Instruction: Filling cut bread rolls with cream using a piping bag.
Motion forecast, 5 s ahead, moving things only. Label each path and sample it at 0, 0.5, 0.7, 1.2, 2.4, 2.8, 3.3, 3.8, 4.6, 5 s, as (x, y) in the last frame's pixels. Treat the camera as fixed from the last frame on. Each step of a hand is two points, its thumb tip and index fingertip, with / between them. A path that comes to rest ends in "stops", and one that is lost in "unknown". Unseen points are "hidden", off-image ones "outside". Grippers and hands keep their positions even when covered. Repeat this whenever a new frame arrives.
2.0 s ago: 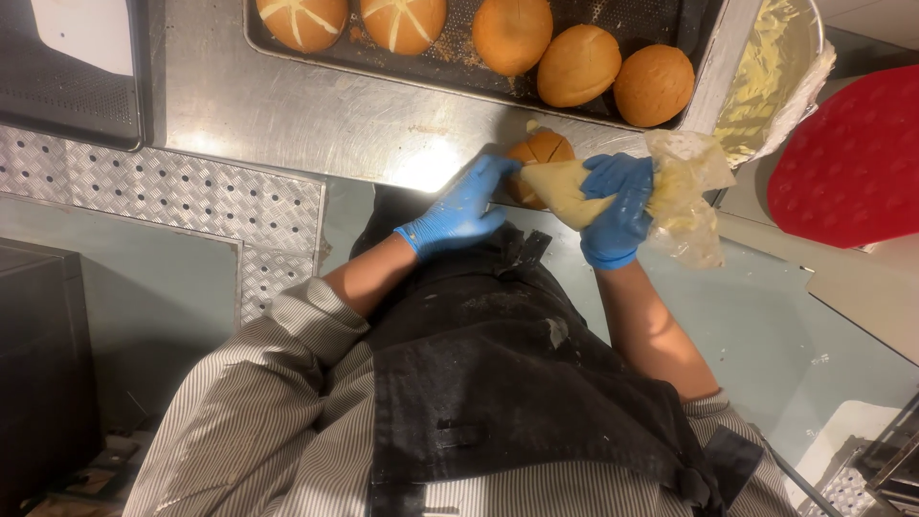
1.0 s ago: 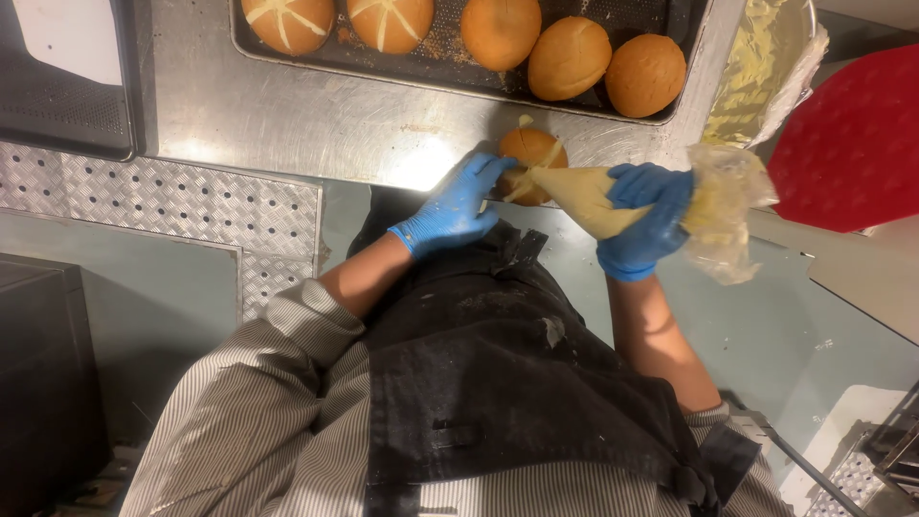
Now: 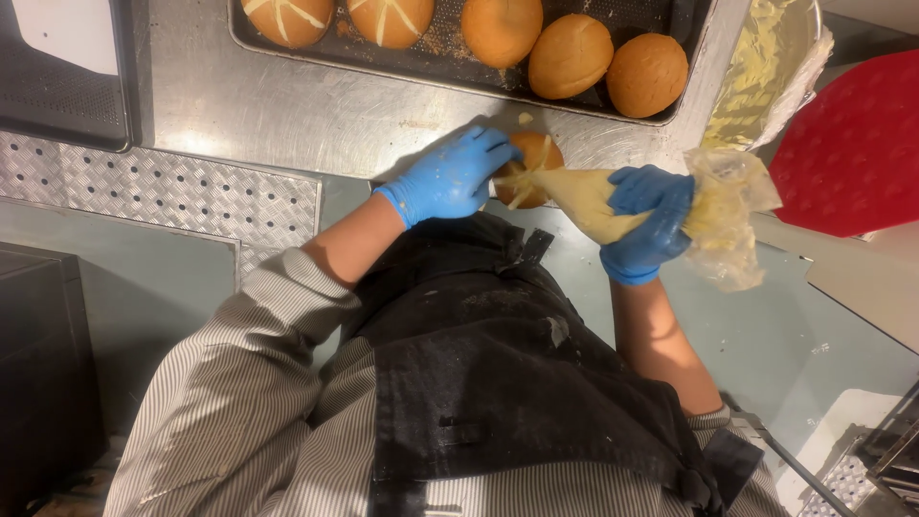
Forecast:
piping bag of cream: (639, 204) (612, 202) (603, 200) (615, 204) (759, 269) (749, 274) (738, 295) (760, 302) (682, 258) (662, 260)
cut bread roll: (527, 168) (535, 163) (533, 166) (531, 163) (357, 6) (382, 15) (376, 15) (376, 15) hidden hidden
cut bread roll: hidden hidden hidden hidden outside outside outside (590, 250) (600, 265) (593, 263)
left hand: (481, 186)/(515, 157) (492, 196)/(523, 145) (493, 194)/(513, 140) (492, 196)/(503, 165) (331, 46)/outside (349, 5)/outside outside (534, 254)/(573, 217) (546, 267)/(555, 222) (538, 250)/(539, 214)
right hand: (678, 185)/(650, 204) (635, 200)/(603, 215) (623, 194)/(590, 209) (638, 195)/(602, 213) (821, 265)/(771, 246) (841, 305)/(781, 281) (827, 318)/(772, 296) (853, 316)/(802, 293) (772, 246)/(721, 247) (694, 238)/(656, 242)

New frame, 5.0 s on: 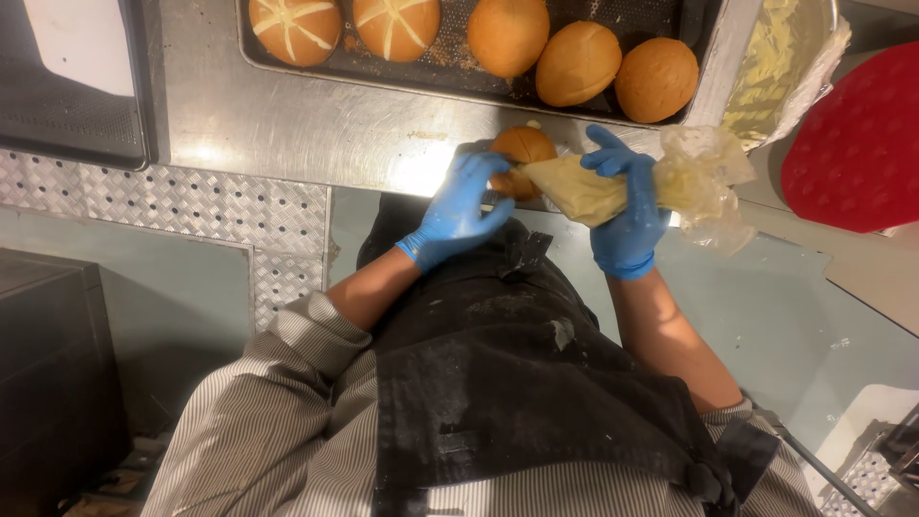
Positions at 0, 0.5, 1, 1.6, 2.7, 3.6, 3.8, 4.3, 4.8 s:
piping bag of cream: (617, 190) (598, 175) (595, 173) (604, 183) (590, 184) (628, 178) (622, 177) (598, 174) (599, 176)
cut bread roll: (521, 162) (510, 160) (493, 161) (518, 163) (487, 183) (509, 167) (507, 166) (501, 167) (498, 165)
left hand: (507, 204)/(505, 166) (482, 179)/(479, 157) (484, 165)/(515, 128) (491, 194)/(509, 155) (480, 192)/(510, 161) (502, 202)/(508, 172) (500, 209)/(506, 170) (484, 212)/(498, 172) (475, 186)/(502, 143)
right hand: (646, 162)/(611, 172) (625, 143)/(604, 172) (626, 133)/(604, 168) (626, 154)/(604, 188) (611, 149)/(599, 178) (693, 145)/(662, 152) (665, 147)/(637, 163) (616, 144)/(597, 167) (616, 146)/(598, 169)

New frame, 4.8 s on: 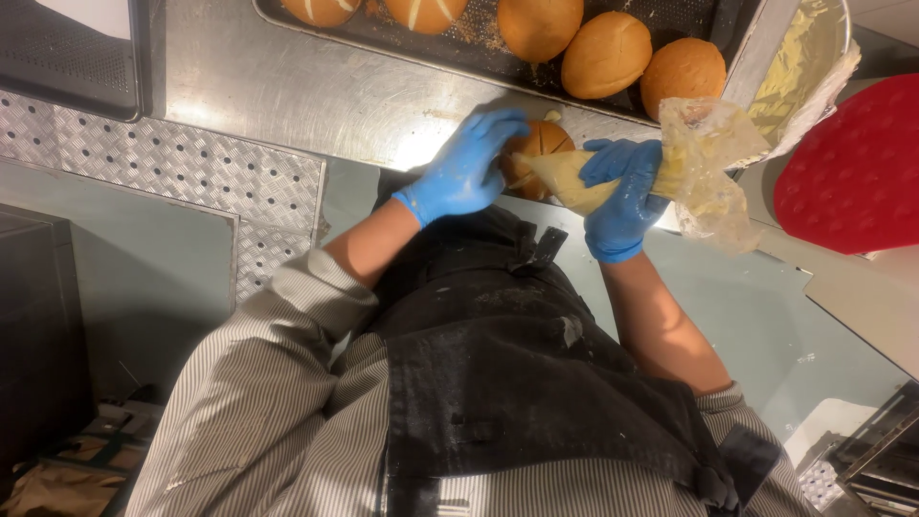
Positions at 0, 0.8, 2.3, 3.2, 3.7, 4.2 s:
piping bag of cream: (620, 177) (645, 203) (678, 199) (628, 190) (714, 201) (659, 199)
cut bread roll: (538, 158) (539, 167) (561, 166) stops
left hand: (487, 172)/(520, 130) (501, 209)/(526, 161) (509, 202)/(543, 153) (508, 188)/(530, 138) (507, 179)/(543, 160) (512, 205)/(540, 149)
right hand: (643, 148)/(620, 169) (692, 180)/(664, 197) (763, 171)/(718, 201) (654, 163)/(639, 172) (792, 189)/(761, 182) (711, 182)/(672, 195)

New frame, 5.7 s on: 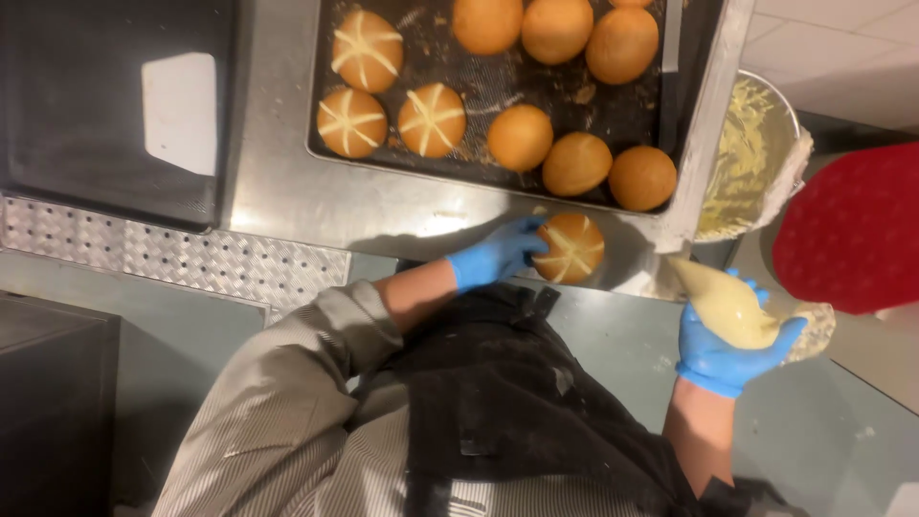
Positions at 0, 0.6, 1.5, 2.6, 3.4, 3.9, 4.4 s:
piping bag of cream: (732, 307) (704, 298) (684, 305) (586, 226) (600, 240) stops
cut bread roll: (567, 247) (432, 80) (412, 77) stops
cut bread roll: (487, 22) (487, 22) (460, 21) (428, 201) (436, 220) (441, 232) (441, 232)
left hand: (546, 243)/(558, 227) (411, 77)/(430, 61) (458, 52)/outside (429, 234)/(425, 175) (359, 162)/(450, 158) (341, 299)/(340, 254) (352, 291)/(348, 239)
right hand: (807, 324)/(763, 301) (781, 313)/(730, 291) (762, 320)/(717, 295) (619, 237)/(578, 236) (455, 253)/(445, 246) (535, 381)/(537, 347) (496, 307)/(499, 276)

